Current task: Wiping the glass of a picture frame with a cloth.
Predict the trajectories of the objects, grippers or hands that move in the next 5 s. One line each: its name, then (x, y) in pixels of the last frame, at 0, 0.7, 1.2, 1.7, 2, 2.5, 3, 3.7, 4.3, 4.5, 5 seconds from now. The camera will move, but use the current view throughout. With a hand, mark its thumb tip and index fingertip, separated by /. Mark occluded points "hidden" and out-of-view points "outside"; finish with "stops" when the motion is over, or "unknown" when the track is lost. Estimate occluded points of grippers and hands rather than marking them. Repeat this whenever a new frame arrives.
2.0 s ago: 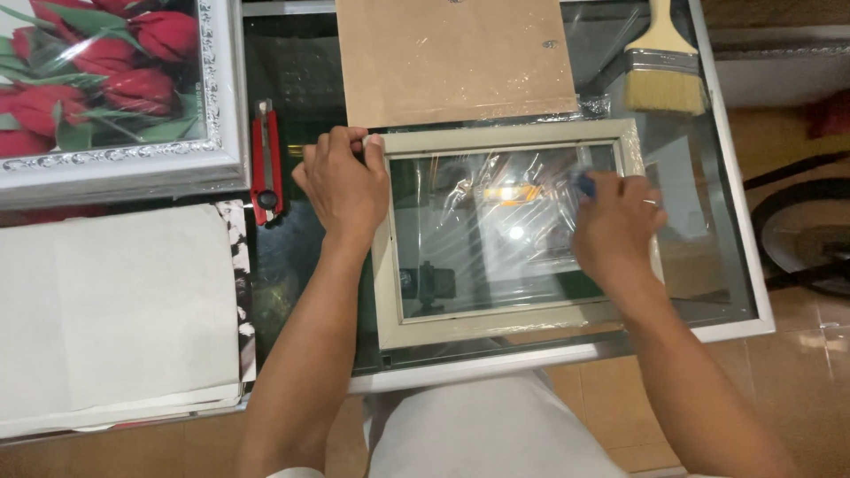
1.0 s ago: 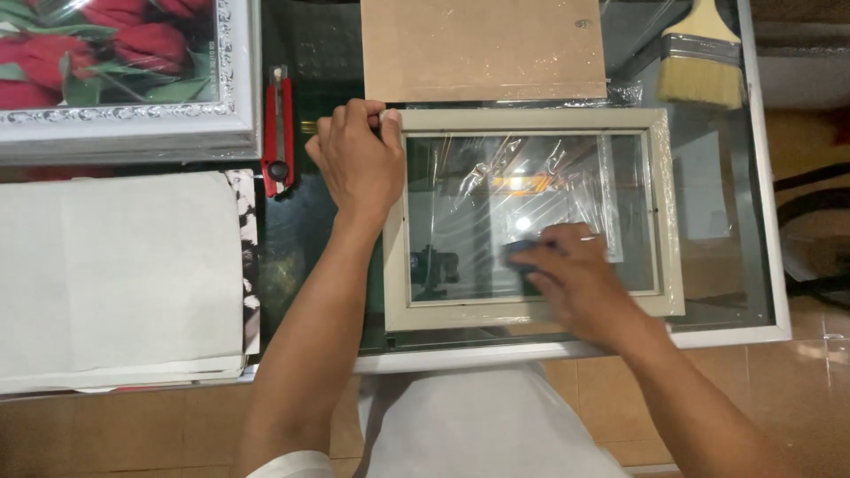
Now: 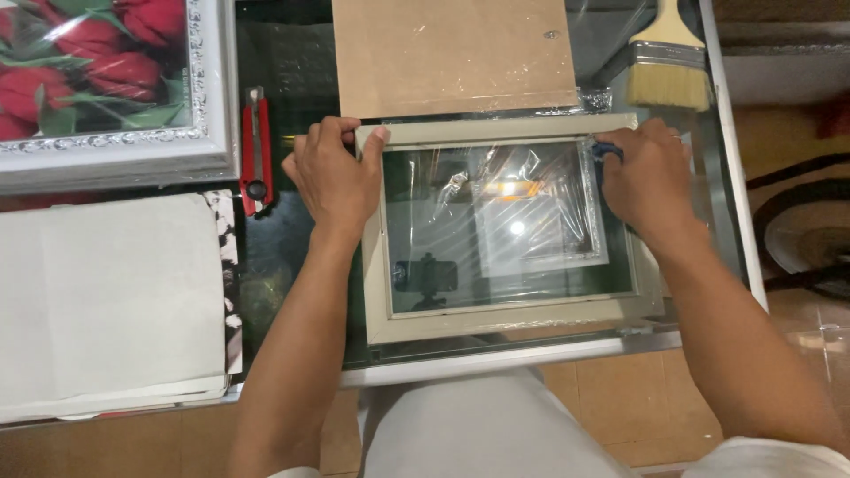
small blue cloth: (606, 151) (582, 259) (509, 188) (390, 167) (398, 254) (487, 184) (483, 197) (390, 165) (581, 138) (612, 142) (539, 290)
left hand: (384, 135)/(355, 128) (375, 131)/(352, 124) (380, 134)/(354, 129) (358, 131)/(354, 130) (358, 129)/(355, 128) (508, 223)/(482, 155) (486, 213)/(481, 173) (394, 184)/(374, 165) (595, 167)/(581, 161) (611, 176)/(605, 163) (508, 296)/(523, 282)
right hand: (612, 156)/(601, 142) (590, 264)/(575, 255) (515, 199)/(511, 185) (395, 181)/(398, 165) (410, 275)/(411, 258) (487, 182)/(498, 157) (495, 199)/(496, 167) (638, 133)/(644, 106) (623, 133)/(620, 110) (608, 137)/(616, 110) (624, 132)/(621, 107)

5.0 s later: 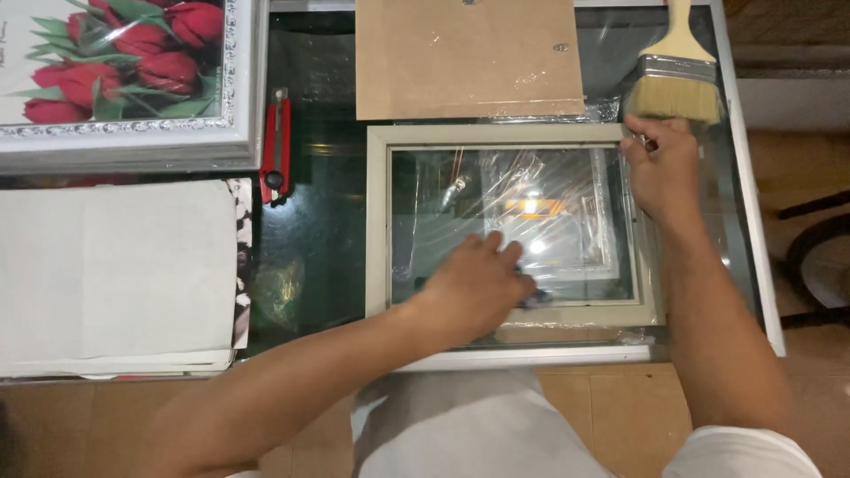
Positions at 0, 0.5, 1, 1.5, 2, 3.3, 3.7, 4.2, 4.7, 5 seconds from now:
small blue cloth: (531, 292) (536, 297) (459, 220) (525, 222) (423, 167) (421, 164) (506, 158) (533, 231) (427, 270) (540, 282)
left hand: (501, 297)/(516, 285) (523, 280)/(526, 283) (452, 250)/(452, 234) (578, 217)/(566, 190) (436, 202)/(420, 165) (426, 200)/(415, 187) (529, 193)/(521, 187) (607, 233)/(597, 243) (399, 267)/(416, 279) (534, 275)/(531, 277)

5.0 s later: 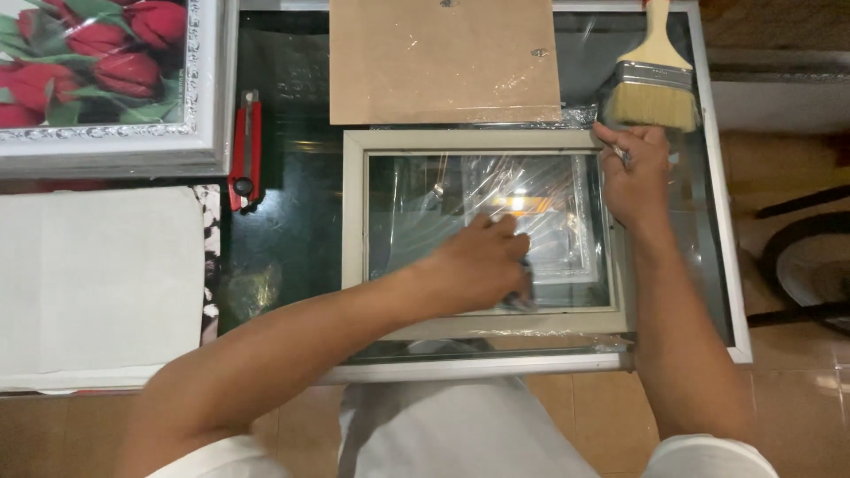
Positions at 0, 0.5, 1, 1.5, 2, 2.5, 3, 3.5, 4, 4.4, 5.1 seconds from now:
small blue cloth: (522, 288) (428, 209) (542, 184) (372, 159) (571, 155) (387, 168) (549, 158) (457, 199) (596, 116) (582, 168) (534, 174)
left hand: (515, 281)/(513, 283) (422, 253)/(423, 217) (567, 210)/(561, 196) (384, 185)/(377, 183) (599, 175)/(593, 171) (389, 199)/(383, 194) (573, 188)/(569, 187) (451, 224)/(452, 193) (599, 134)/(565, 62) (577, 191)/(577, 185) (355, 146)/(351, 126)
right hand: (609, 152)/(593, 127) (609, 153)/(595, 125) (609, 157)/(595, 129) (604, 153)/(591, 128) (600, 158)/(598, 128) (603, 155)/(601, 127) (602, 160)/(601, 129) (604, 157)/(600, 128) (614, 161)/(611, 134) (575, 191)/(600, 128) (538, 186)/(550, 173)

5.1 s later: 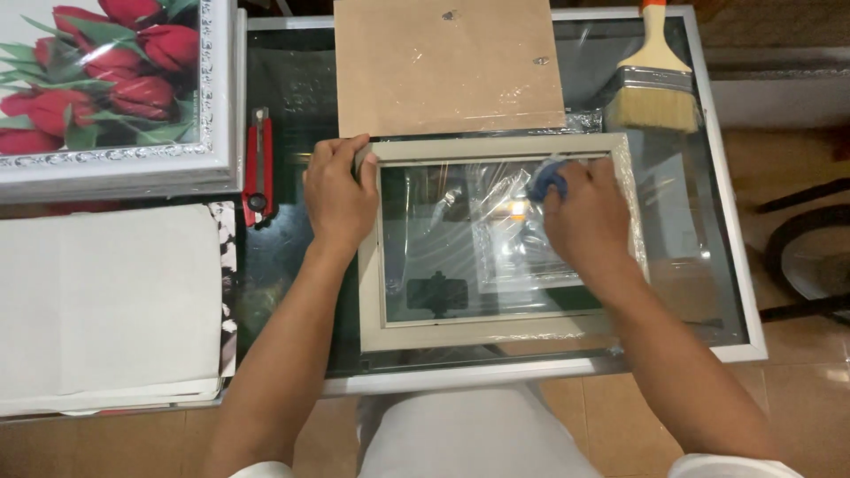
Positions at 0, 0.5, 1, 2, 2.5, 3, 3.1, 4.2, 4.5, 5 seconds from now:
small blue cloth: (547, 182) (382, 185) (583, 252) (405, 193) (501, 174) (570, 246) (579, 285) (427, 259) (543, 207) (391, 180)
right hand: (552, 194)/(563, 180) (393, 204)/(388, 190) (582, 267)/(578, 241) (408, 211)/(404, 189) (507, 190)/(504, 169) (576, 264)/(573, 243) (585, 300)/(576, 282) (427, 279)/(411, 261) (542, 220)/(545, 201) (401, 194)/(390, 173)

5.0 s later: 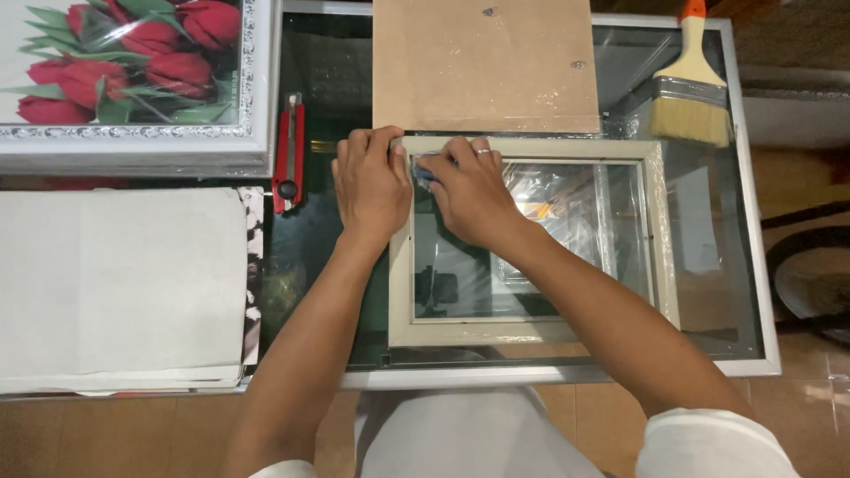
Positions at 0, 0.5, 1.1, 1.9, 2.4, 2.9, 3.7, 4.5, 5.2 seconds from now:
small blue cloth: (424, 173) (428, 274) (602, 177) (491, 274) (622, 218) (421, 170) (534, 181) (465, 261) (480, 217)
right hand: (433, 187)/(423, 166) (443, 286)/(424, 270) (609, 189)/(600, 171) (499, 288)/(478, 273) (615, 231)/(624, 210) (422, 179)/(417, 164) (530, 192)/(536, 183) (466, 279)/(461, 257) (475, 241)/(482, 215)

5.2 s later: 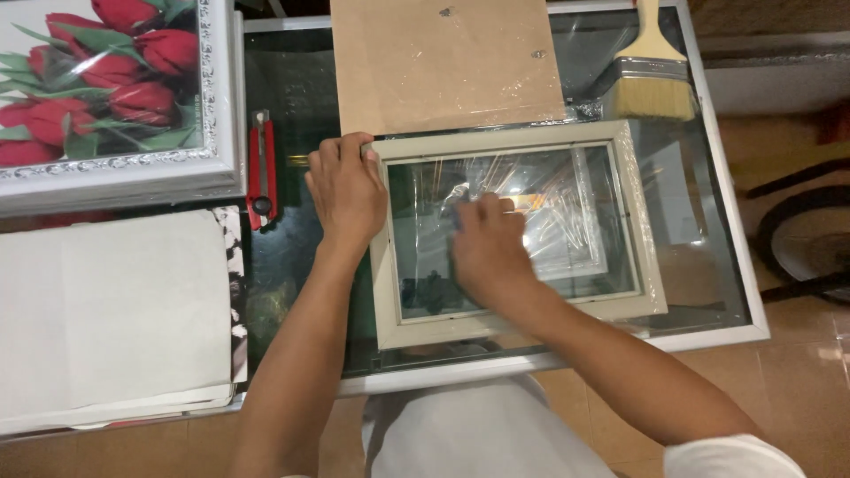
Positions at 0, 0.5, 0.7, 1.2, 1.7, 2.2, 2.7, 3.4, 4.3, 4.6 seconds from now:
small blue cloth: (458, 215) (580, 171) (435, 197) (554, 169) (401, 184) (554, 172) (402, 177) (523, 186) (407, 197) (406, 237)
right hand: (456, 240)/(460, 213) (567, 186)/(584, 166) (432, 213)/(429, 187) (552, 182)/(556, 164) (409, 199)/(400, 180) (553, 186)/(558, 169) (408, 194)/(399, 171) (510, 203)/(523, 172) (413, 211)/(404, 191) (415, 251)/(397, 244)

